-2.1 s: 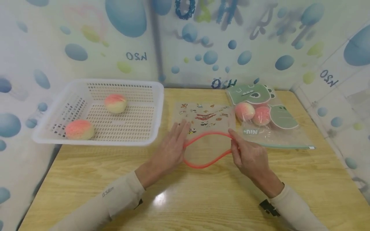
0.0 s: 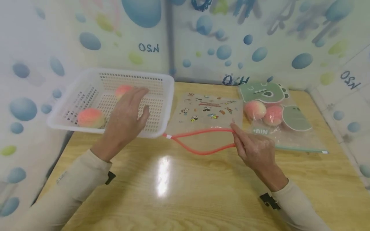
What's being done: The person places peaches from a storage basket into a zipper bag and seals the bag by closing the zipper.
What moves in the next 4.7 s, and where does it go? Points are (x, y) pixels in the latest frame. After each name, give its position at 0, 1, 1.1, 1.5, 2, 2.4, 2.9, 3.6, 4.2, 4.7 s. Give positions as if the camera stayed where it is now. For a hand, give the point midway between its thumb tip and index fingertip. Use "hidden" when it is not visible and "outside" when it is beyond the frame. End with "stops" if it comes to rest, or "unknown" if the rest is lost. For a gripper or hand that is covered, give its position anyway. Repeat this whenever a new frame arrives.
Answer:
pink and yellow peach: (91, 119) (97, 117) (98, 116) (94, 117) (96, 115) (103, 111) (119, 109) (147, 115) (162, 120) (182, 137)
left hand: (143, 97) (100, 117) (99, 119) (97, 118) (97, 115) (104, 110) (119, 108) (145, 115) (156, 124) (173, 140)

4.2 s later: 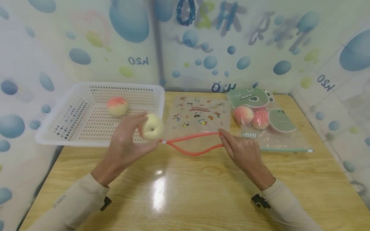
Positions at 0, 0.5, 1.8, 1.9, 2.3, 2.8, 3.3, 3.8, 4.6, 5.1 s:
pink and yellow peach: (151, 127) (170, 141) (199, 113) stops
pink and yellow peach: (117, 107) (117, 107) (117, 107) (117, 107) (117, 107) (117, 107) (117, 107) (119, 106) (126, 116) (127, 119)
left hand: (148, 132) (165, 147) (176, 151) (174, 150) (171, 143) (160, 130) (133, 110) (120, 108) (125, 116) (127, 120)

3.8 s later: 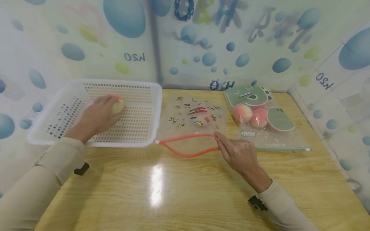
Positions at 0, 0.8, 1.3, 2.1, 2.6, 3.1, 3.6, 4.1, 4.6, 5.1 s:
pink and yellow peach: (114, 105) (122, 115) (123, 119) (126, 122) (125, 124) (125, 121) (137, 119) (154, 135) (170, 157) (182, 160)
left hand: (116, 107) (121, 114) (123, 119) (127, 121) (126, 125) (126, 122) (138, 119) (157, 133) (170, 157) (181, 160)

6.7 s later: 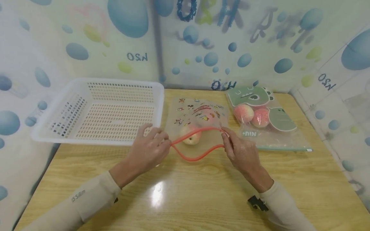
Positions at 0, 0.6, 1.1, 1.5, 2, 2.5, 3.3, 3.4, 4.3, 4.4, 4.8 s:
clear cartoon-print bag with red zipper: (196, 125) (196, 125) (196, 124) (198, 122) (201, 117) (202, 113) (204, 120) stops
pink and yellow peach: (205, 118) (205, 118) (205, 118) (206, 115) (203, 110) (203, 110) (202, 114) stops
pink and yellow peach: (191, 134) (191, 134) (191, 134) (194, 123) (189, 114) (183, 106) (182, 112) stops
left hand: (165, 143) (167, 136) (168, 134) (164, 126) (161, 118) (159, 118) (165, 128) (166, 128) (162, 130) stops
right hand: (219, 133) (218, 142) (214, 144) (225, 133) (239, 124) (248, 118) (235, 130) (217, 135) (166, 131) (167, 131) (170, 132)

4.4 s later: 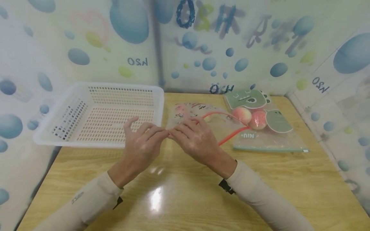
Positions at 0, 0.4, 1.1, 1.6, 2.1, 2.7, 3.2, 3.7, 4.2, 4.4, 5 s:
clear cartoon-print bag with red zipper: (206, 119) (206, 120) (205, 121) (205, 120) (202, 122) stops
left hand: (163, 132) (164, 134) (164, 136) (163, 138) (168, 138) (172, 142) (171, 142) (169, 143) (172, 142) (177, 143) (175, 144)
right hand: (167, 132) (171, 134) (175, 134) (181, 135) (183, 137) (180, 140) (184, 141) (188, 143) (192, 143) stops

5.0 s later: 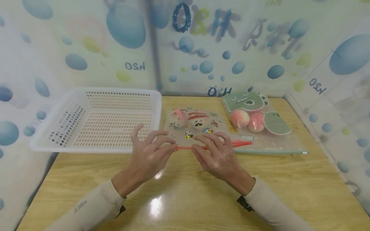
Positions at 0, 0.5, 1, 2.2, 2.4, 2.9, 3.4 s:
left hand: (172, 148) (173, 148) (171, 148) (166, 149) stops
right hand: (190, 147) (195, 149) (198, 149) (214, 148) (217, 149) (224, 148) unknown

